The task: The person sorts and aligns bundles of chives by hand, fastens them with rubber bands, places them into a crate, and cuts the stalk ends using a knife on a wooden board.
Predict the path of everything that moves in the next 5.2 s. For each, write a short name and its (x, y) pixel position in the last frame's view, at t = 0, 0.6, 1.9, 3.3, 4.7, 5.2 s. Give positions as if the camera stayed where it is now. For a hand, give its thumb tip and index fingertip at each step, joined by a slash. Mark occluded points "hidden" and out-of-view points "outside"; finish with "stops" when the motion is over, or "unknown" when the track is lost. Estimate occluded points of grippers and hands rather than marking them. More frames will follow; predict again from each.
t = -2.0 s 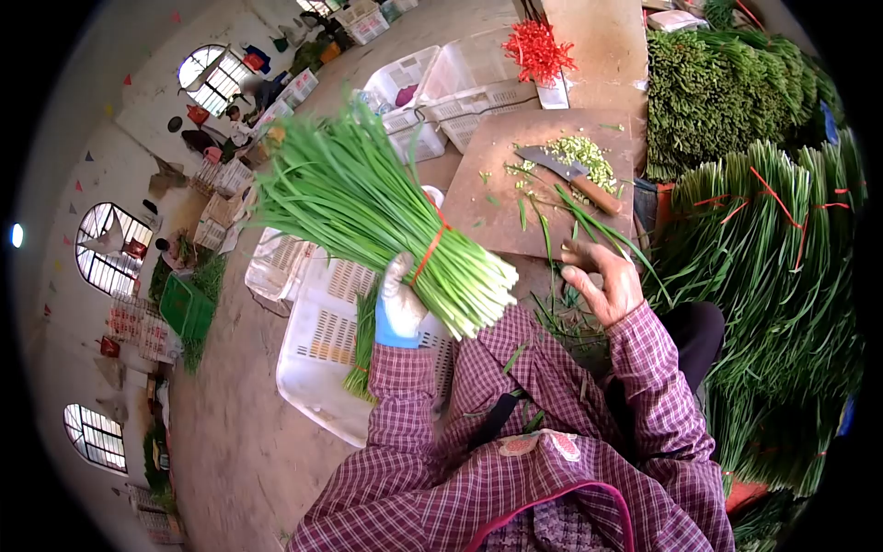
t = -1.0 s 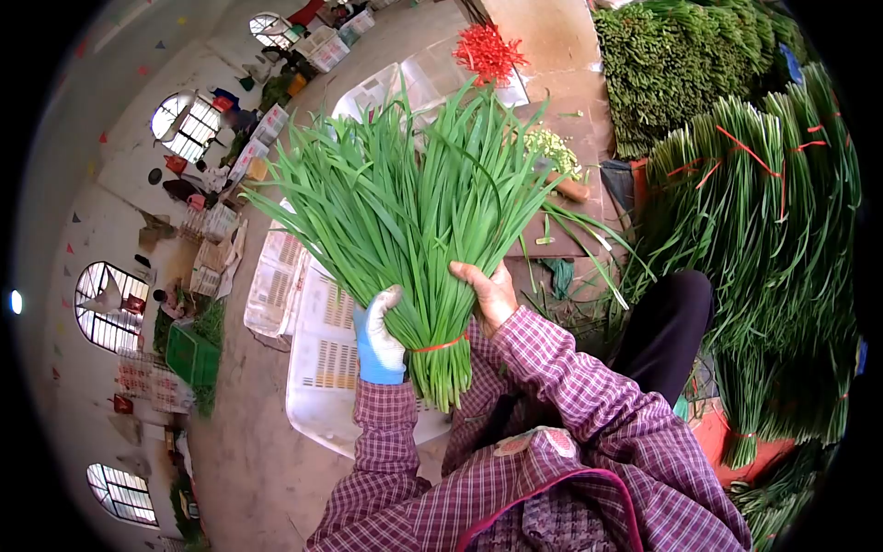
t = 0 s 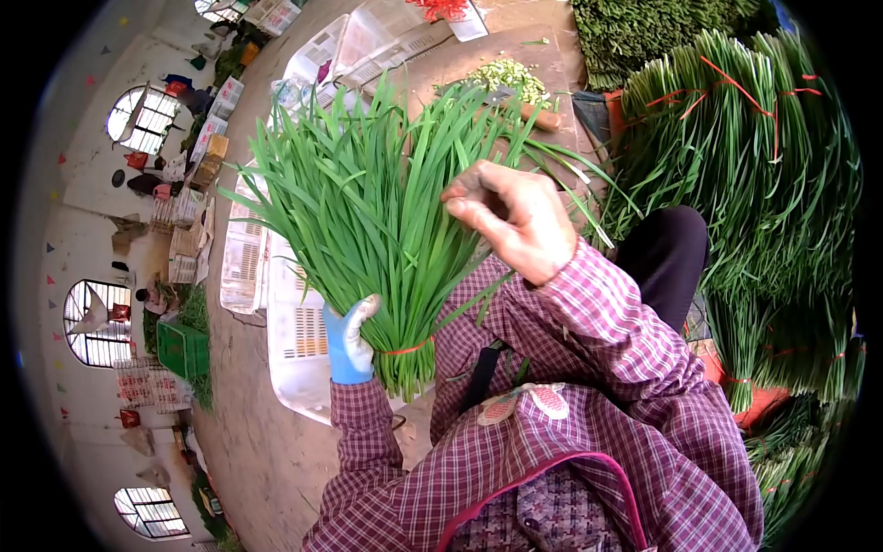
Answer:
thick chive bundle with red band: (386, 237) (392, 242) (417, 251) (371, 195) (392, 202) (398, 205)
left hand: (356, 305)/(340, 285) (371, 305)/(357, 280) (372, 296)/(373, 274) (391, 232)/(360, 194) (381, 263)/(372, 237) (408, 269)/(395, 238)
right hand: (458, 206)/(458, 197) (444, 206)/(455, 198) (500, 235)/(498, 185) (412, 312)/(443, 216) (465, 269)/(481, 255) (406, 219)/(413, 198)

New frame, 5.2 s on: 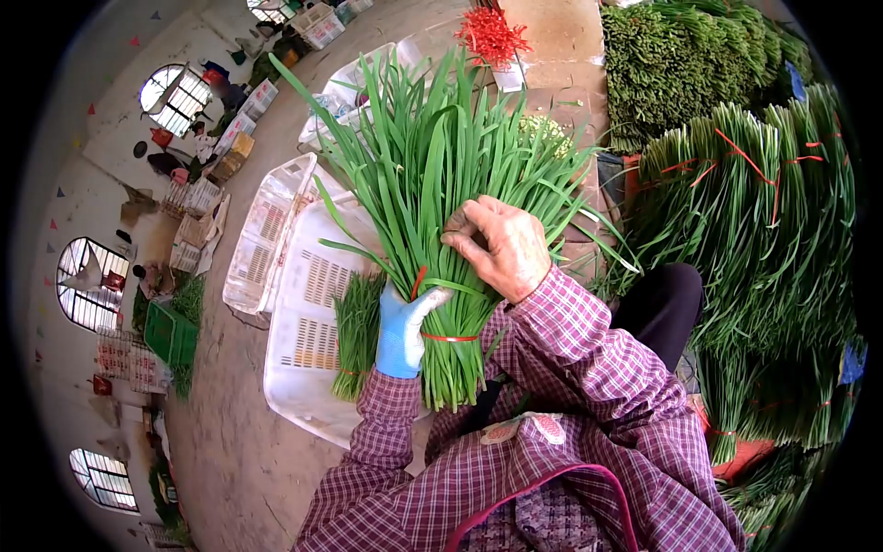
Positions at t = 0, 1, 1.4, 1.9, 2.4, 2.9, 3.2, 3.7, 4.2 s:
thick chive bundle with red band: (441, 232) (446, 228) (471, 202) (462, 205) (417, 245) (419, 259) (418, 261) (412, 269) (418, 272)
left hand: (442, 290)/(433, 261) (451, 291)/(439, 262) (447, 259)/(425, 236) (431, 262)/(400, 229) (389, 297)/(381, 271) (382, 302)/(385, 281) (402, 312)/(393, 286) (387, 315)/(378, 293) (404, 306)/(397, 281)
right hand: (452, 244)/(461, 227) (537, 128)/(521, 127) (401, 277)/(396, 248) (378, 244)/(385, 242) (460, 272)/(458, 233) (490, 294)/(492, 268) (477, 293)/(473, 258) (462, 304)/(462, 270) (459, 278)/(454, 252)

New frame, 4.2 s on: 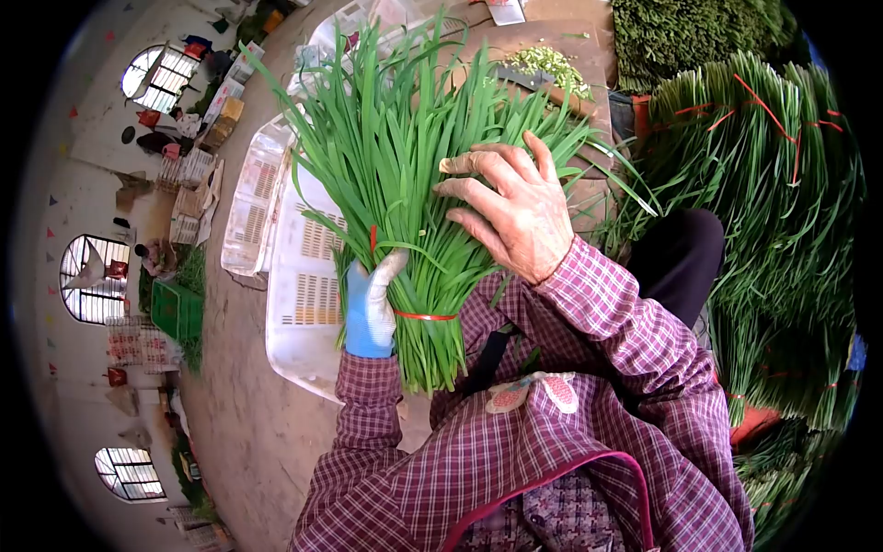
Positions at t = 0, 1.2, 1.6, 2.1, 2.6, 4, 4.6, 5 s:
thick chive bundle with red band: (411, 214) (440, 205) (410, 176) (401, 159) (425, 161) (447, 164) (382, 155) (366, 181)
left hand: (396, 254)/(388, 227) (416, 249)/(404, 221) (367, 230)/(351, 200) (357, 213)/(339, 164) (374, 207)/(370, 173) (410, 219)/(401, 185) (300, 207)/(309, 183) (307, 180)/(329, 165)
right hand: (455, 218)/(448, 188) (579, 174)/(597, 159) (484, 282)/(466, 240) (559, 223)/(580, 162) (483, 229)/(495, 208) (570, 123)/(589, 97) (564, 207)/(562, 174) (630, 157)/(642, 104)

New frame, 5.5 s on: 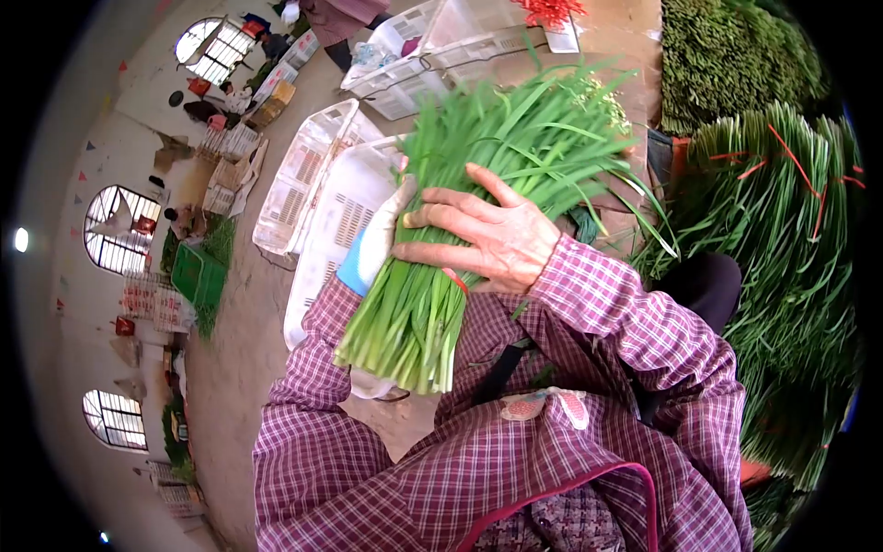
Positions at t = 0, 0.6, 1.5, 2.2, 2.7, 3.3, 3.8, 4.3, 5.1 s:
thick chive bundle with red band: (455, 221) (393, 224) (419, 273) (418, 273) (429, 273) (430, 274) (433, 273) (455, 256) (503, 252)
left hand: (405, 182)/(431, 179) (376, 270)/(372, 196) (361, 248)/(418, 193) (368, 253)/(423, 198) (375, 257)/(427, 201) (373, 258)/(424, 202) (374, 256)/(425, 201) (396, 253)/(434, 199) (478, 237)/(477, 204)
right hand: (462, 276)/(396, 251) (377, 254)/(399, 188) (447, 248)/(439, 223) (445, 241)/(437, 227) (463, 247)/(469, 230) (460, 239)/(458, 226) (465, 247)/(460, 231) (479, 191)/(498, 175) (436, 171)/(448, 100)

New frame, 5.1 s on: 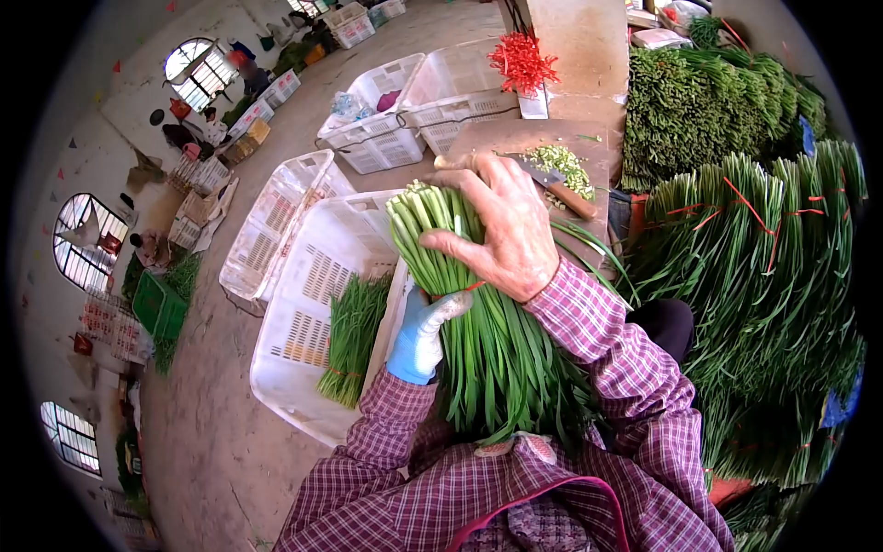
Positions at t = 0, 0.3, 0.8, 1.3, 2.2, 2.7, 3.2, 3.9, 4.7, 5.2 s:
thick chive bundle with red band: (483, 310) (490, 307) (508, 315) (504, 308) (398, 215) (293, 194) (289, 255) (296, 317) (332, 342) (321, 330)
left hand: (459, 297)/(456, 267) (472, 295)/(469, 266) (501, 300)/(498, 276) (467, 291)/(481, 278) (400, 221)/(382, 177) (295, 280)/(292, 275) (327, 354)/(327, 358) (340, 364)/(339, 369) (355, 372)/(355, 378) (344, 364)/(342, 368)
right hand: (430, 238)/(445, 175) (459, 170)/(479, 166) (497, 125)/(515, 132) (545, 116)/(537, 93) (440, 293)/(465, 160) (294, 197)/(301, 112) (309, 250)/(274, 238) (294, 328)/(272, 329) (320, 381)/(307, 381) (316, 361)/(308, 355)

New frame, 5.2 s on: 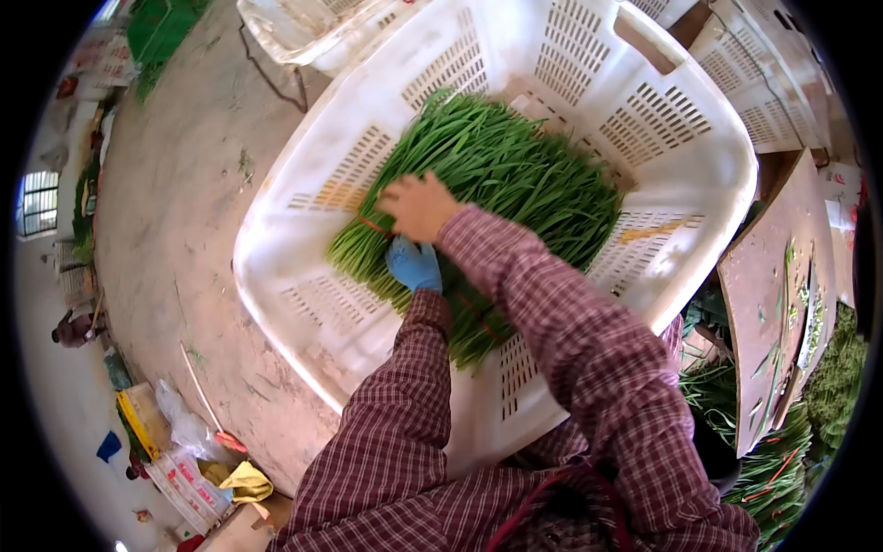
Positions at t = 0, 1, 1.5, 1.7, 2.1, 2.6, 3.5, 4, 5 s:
loose chive bundle with red tie: hidden hidden hidden hidden hidden hidden (647, 515) (632, 481) outside
left hand: (423, 233)/(414, 232) (399, 206)/(378, 188) (449, 170)/(447, 158) (447, 160)/(444, 157) (466, 133)/(459, 134) (735, 282)/(725, 265) (716, 470)/(730, 444) (740, 465)/(752, 430) outside/(721, 535)
right hand: (395, 239)/(378, 212) (702, 382)/(717, 350) (692, 395)/(697, 378) (689, 393)/(694, 377) (682, 395)/(689, 378) (695, 431)/(703, 418) (628, 508)/(636, 510) (607, 489)/(625, 496) outside

